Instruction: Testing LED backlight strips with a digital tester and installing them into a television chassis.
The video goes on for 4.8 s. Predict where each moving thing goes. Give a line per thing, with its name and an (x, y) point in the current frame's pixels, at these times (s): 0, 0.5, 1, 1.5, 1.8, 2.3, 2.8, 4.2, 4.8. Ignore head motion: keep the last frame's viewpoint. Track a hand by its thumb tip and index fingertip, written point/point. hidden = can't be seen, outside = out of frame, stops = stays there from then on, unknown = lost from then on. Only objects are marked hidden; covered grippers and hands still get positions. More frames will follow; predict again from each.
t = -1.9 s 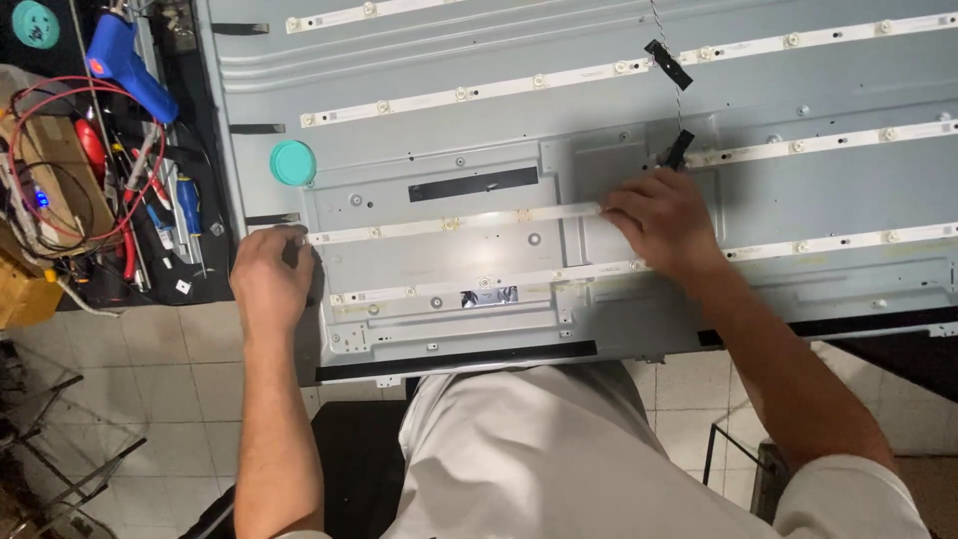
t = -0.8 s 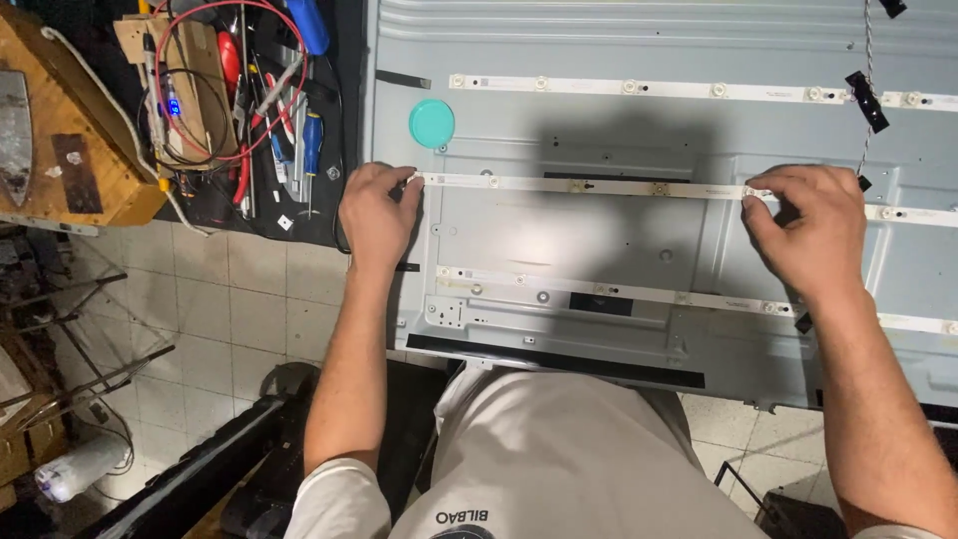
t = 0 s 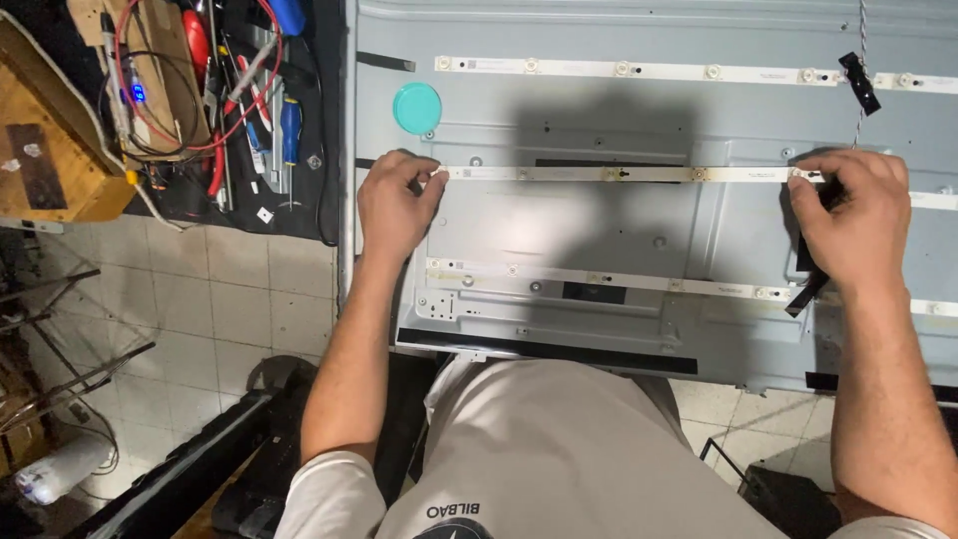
right hand: (799, 180)/(803, 169) (783, 185)/(788, 176) (779, 192)/(795, 182) (799, 201)/(817, 186) (820, 197)/(832, 190) (826, 189)/(822, 184) (817, 189)/(817, 184) (820, 191)/(822, 188) (657, 195)/(647, 191)

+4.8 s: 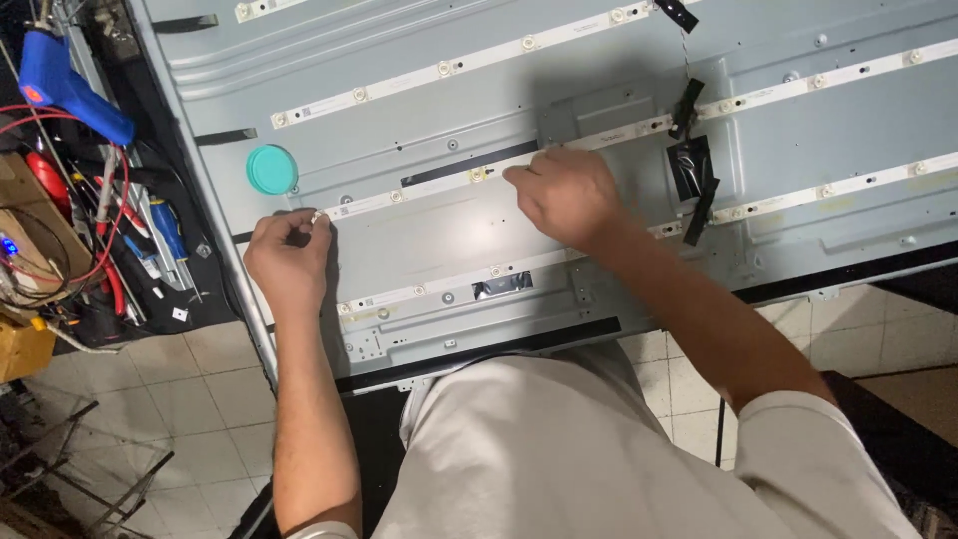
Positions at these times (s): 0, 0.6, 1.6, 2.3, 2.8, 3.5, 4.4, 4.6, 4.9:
blue and yellow screwdriver: (171, 240) (171, 240) (171, 240) (171, 240) (178, 219) (115, 301) (253, 327) (268, 332) (248, 281)
small black screw: hidden hidden hidden hidden hidden hidden (379, 240) (376, 256) (329, 246)
left hand: (319, 217)/(312, 214) (313, 218)/(306, 216) (295, 242)/(285, 231) (306, 230)/(307, 218) (191, 234)/(176, 238) (139, 309)/(101, 288) (288, 315)/(226, 320) (303, 322)/(254, 323) (247, 281)/(231, 278)
right hand: (522, 179)/(512, 179) (512, 183)/(501, 178) (485, 206)/(488, 193) (400, 161)/(400, 156) (399, 155)/(407, 153) (392, 150)/(397, 149) (388, 240)/(377, 242) (387, 248)/(374, 256) (401, 232)/(386, 250)

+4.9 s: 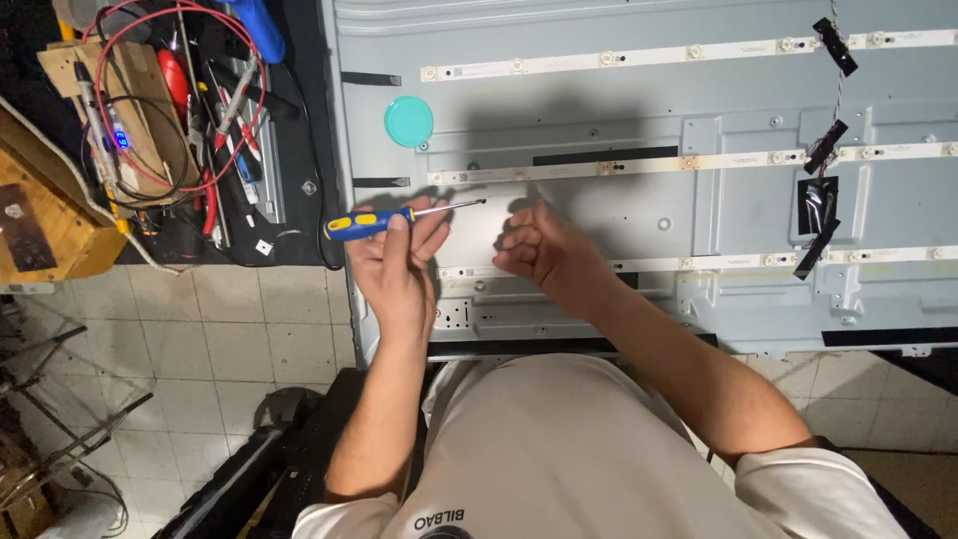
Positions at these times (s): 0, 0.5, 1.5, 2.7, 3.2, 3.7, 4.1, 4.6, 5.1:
blue and yellow screwdriver: (394, 219) (398, 224) (413, 240) (404, 227) (411, 226) (411, 224) (421, 236) (416, 229) (392, 198)
small black screw: (482, 201) (489, 211) (492, 213) (488, 210) (496, 213) (498, 213) (497, 209) (496, 207) (453, 178)
left hand: (397, 218)/(377, 212) (405, 225)/(377, 213) (428, 242)/(390, 231) (419, 230)/(383, 217) (425, 230)/(390, 213) (425, 225)/(391, 210) (442, 237)/(406, 226) (435, 232)/(402, 221) (412, 197)/(381, 186)
right hand: (543, 204)/(515, 219) (495, 210)/(487, 206) (501, 209)/(483, 209) (497, 206)/(485, 204) (508, 196)/(484, 211) (510, 210)/(492, 208) (507, 210)/(492, 210) (530, 197)/(485, 218) (512, 176)/(518, 163)

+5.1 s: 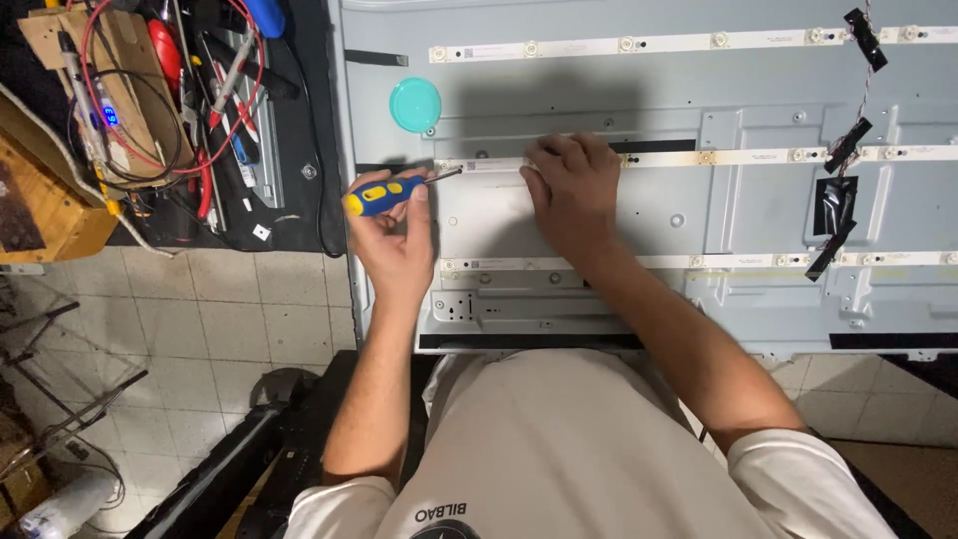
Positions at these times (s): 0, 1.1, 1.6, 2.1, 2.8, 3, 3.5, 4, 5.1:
blue and yellow screwdriver: (398, 189) (427, 174) (439, 156) (450, 144) (439, 151) (453, 156) (447, 151) (441, 146) (624, 122)
left hand: (420, 188)/(387, 176) (456, 174)/(436, 155) (438, 178)/(448, 150) (474, 176)/(451, 127) (441, 162)/(423, 162) (445, 172)/(437, 175) (472, 173)/(466, 175) (427, 163)/(418, 172) (642, 130)/(628, 104)
right hand: (522, 167)/(529, 152) (527, 164)/(529, 157) (524, 166)/(527, 148) (478, 165)/(459, 160) (460, 153)/(467, 162) (453, 166)/(470, 175) (459, 165)/(471, 179) (449, 171)/(454, 173) (606, 165)/(598, 155)

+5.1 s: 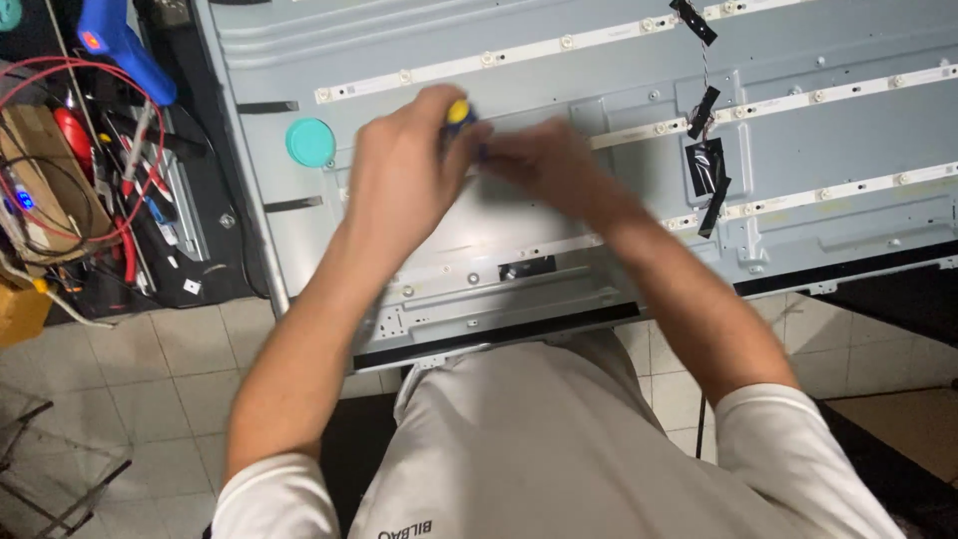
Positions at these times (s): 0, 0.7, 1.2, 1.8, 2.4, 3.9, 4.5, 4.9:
blue and yellow screwdriver: (461, 124) (512, 115) (508, 126) (613, 95) (726, 62) hidden (562, 109) (582, 67)
left hand: (478, 128)/(461, 109) (527, 114)/(510, 95) (537, 117)/(491, 132) (554, 162)/(546, 165) (750, 73)/(730, 51) (698, 124)/(703, 129) (529, 138)/(544, 133) (539, 69)/(552, 71)
right hand: (480, 167)/(471, 160) (525, 146)/(547, 154) (525, 150)/(535, 158) (532, 154)/(535, 154) (711, 108)/(697, 115) (691, 124)/(708, 130) (678, 142)/(678, 117) (699, 199)/(702, 175)

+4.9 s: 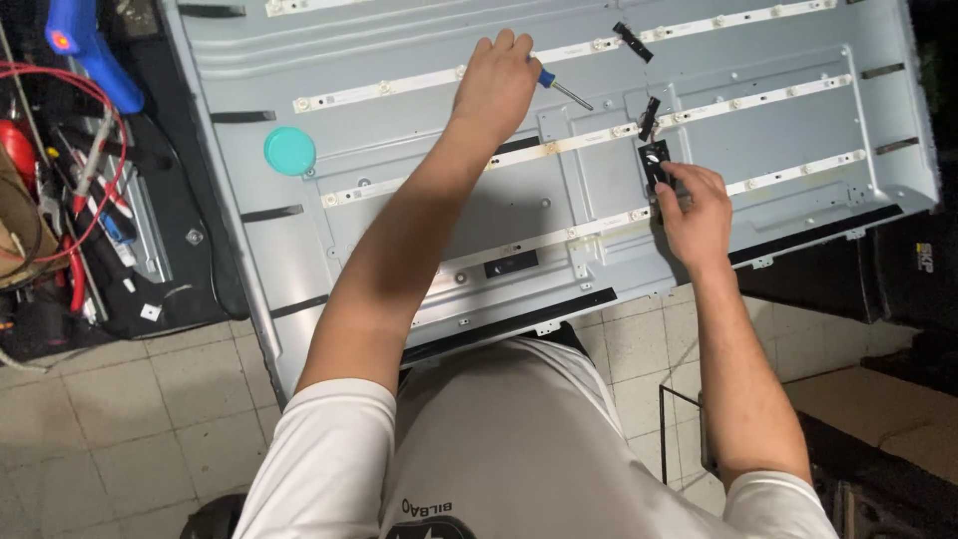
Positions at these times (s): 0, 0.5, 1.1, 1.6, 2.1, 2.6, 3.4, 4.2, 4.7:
blue and yellow screwdriver: (546, 79) (468, 65) (189, 253) (230, 247) (230, 247) (230, 247) (230, 247) hidden hidden
left hand: (510, 80)/(522, 82) (456, 85)/(445, 77) (209, 264)/(181, 270) (239, 299)/(216, 293) (376, 314)/(346, 324) (379, 308)/(343, 328) (255, 314)/(254, 336) (260, 311)/(248, 331) (261, 313)/(238, 329)
right hand: (663, 186)/(663, 166) (645, 138)/(644, 124) (649, 122)/(646, 116) (658, 120)/(657, 120) (660, 111)/(661, 125) (652, 110)/(651, 119) (670, 196)/(668, 195) (671, 202)/(672, 202) (679, 196)/(683, 202)

